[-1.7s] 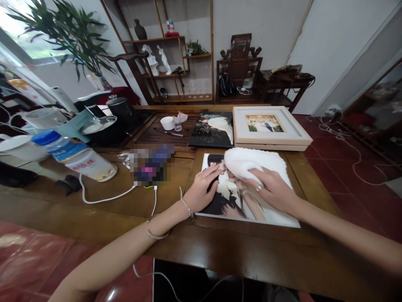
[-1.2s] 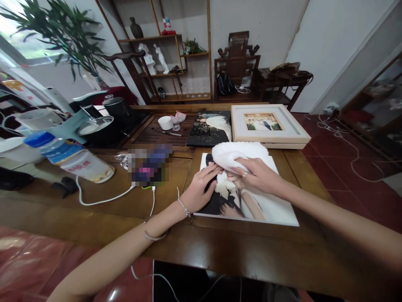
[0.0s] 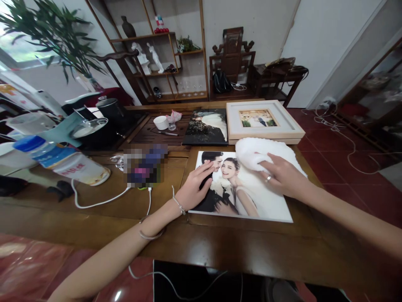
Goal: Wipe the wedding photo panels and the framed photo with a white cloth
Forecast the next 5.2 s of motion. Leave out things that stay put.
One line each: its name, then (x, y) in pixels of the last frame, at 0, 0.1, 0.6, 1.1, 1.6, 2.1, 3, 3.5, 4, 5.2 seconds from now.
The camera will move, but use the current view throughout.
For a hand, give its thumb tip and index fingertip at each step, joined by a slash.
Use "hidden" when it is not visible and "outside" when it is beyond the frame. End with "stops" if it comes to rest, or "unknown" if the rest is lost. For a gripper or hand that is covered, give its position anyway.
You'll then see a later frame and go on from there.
white cloth: (268, 156) (271, 159) (260, 198) (266, 164) (251, 187) (263, 157) (265, 158) (267, 164) (273, 198) (260, 161)
right hand: (260, 171)/(257, 170) (262, 173)/(258, 173) (268, 228)/(261, 230) (259, 179)/(252, 179) (254, 215)/(246, 214) (256, 172)/(252, 171) (259, 176)/(256, 176) (262, 185)/(260, 186) (276, 226)/(273, 231) (260, 180)/(253, 178)

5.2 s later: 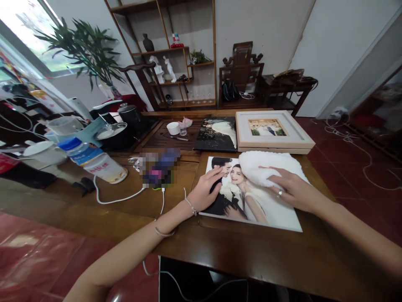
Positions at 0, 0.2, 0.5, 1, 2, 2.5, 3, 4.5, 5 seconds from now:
white cloth: (271, 169) (270, 164) (275, 177) (277, 194) (278, 173) (281, 211) (274, 174) (285, 192) (275, 185)
right hand: (270, 188)/(263, 186) (267, 178)/(260, 176) (267, 196)/(264, 196) (282, 221)/(280, 223) (277, 190)/(274, 191) (279, 242)/(284, 252) (272, 193)/(268, 194) (276, 218)/(276, 221) (273, 208)/(270, 210)

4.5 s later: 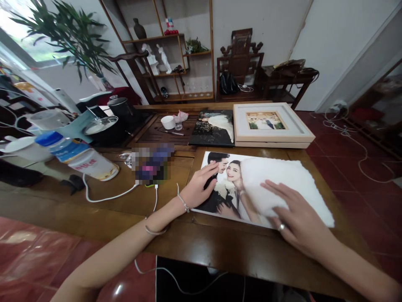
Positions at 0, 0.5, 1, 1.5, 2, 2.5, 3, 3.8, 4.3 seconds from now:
white cloth: (283, 188) (272, 180) (287, 184) (277, 186) (289, 184) (274, 186) (285, 184) (278, 158) (298, 226)
right hand: (273, 215)/(273, 218) (270, 204)/(267, 206) (277, 202)/(278, 204) (270, 209)/(269, 210) (280, 209)/(282, 212) (271, 209)/(271, 210) (275, 207)/(275, 210) (278, 171)/(273, 173) (288, 255)/(296, 266)

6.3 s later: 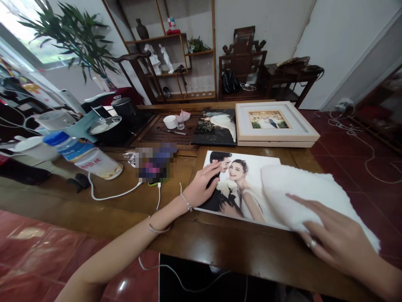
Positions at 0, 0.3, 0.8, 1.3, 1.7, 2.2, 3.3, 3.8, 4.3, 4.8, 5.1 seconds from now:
white cloth: (313, 201) (298, 235) (281, 157) (282, 223) (282, 163) (284, 199) (269, 219) (277, 157) (269, 214) (272, 157) (265, 190)
right hand: (303, 226)/(305, 232) (297, 269)/(306, 285) (284, 171)/(281, 174) (273, 249)/(279, 259) (280, 178)/(277, 179) (271, 225)/(271, 228) (256, 244)/(261, 248) (266, 173)/(265, 172) (258, 238)/(259, 241) (256, 172)/(255, 170) (252, 214)/(253, 215)

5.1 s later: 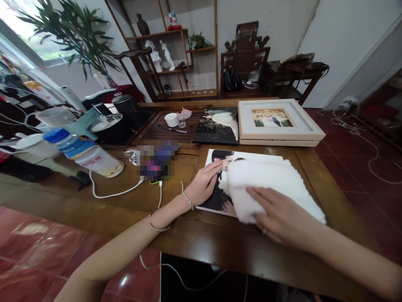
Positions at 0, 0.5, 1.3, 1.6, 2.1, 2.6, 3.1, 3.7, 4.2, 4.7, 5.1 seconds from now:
white cloth: (270, 190) (269, 167) (265, 214) (268, 162) (267, 191) (268, 164) (254, 209) (257, 161) (259, 155) (286, 180) (286, 183)
left hand: (217, 175)/(228, 165) (217, 175)/(229, 166) (217, 175)/(228, 166) (217, 175)/(229, 166) (217, 175)/(224, 163) (216, 175)/(223, 162) (218, 174)/(224, 159) (226, 188)/(230, 168) (225, 189)/(229, 166) (223, 183)/(230, 165) (223, 183)/(230, 166)
right hand: (257, 215)/(257, 216) (259, 187)/(258, 188) (257, 238)/(266, 245) (256, 180)/(254, 181) (252, 217)/(250, 214) (251, 180)/(250, 178) (240, 239)/(244, 237) (243, 170)/(243, 175) (253, 164)/(257, 170) (282, 206)/(287, 215) (281, 207)/(282, 212)

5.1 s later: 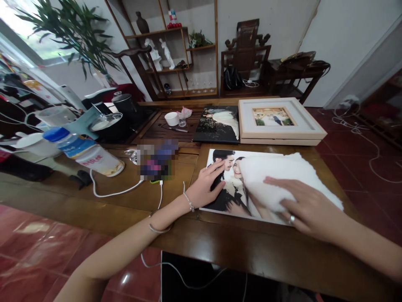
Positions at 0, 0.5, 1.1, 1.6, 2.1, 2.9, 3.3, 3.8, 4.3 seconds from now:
white cloth: (288, 182) (295, 167) (293, 180) (299, 167) (297, 182) (292, 211) (283, 189) (285, 168) (273, 209)
right hand: (282, 207)/(284, 211) (288, 187)/(288, 189) (294, 202)/(297, 207) (295, 186)/(298, 190) unknown

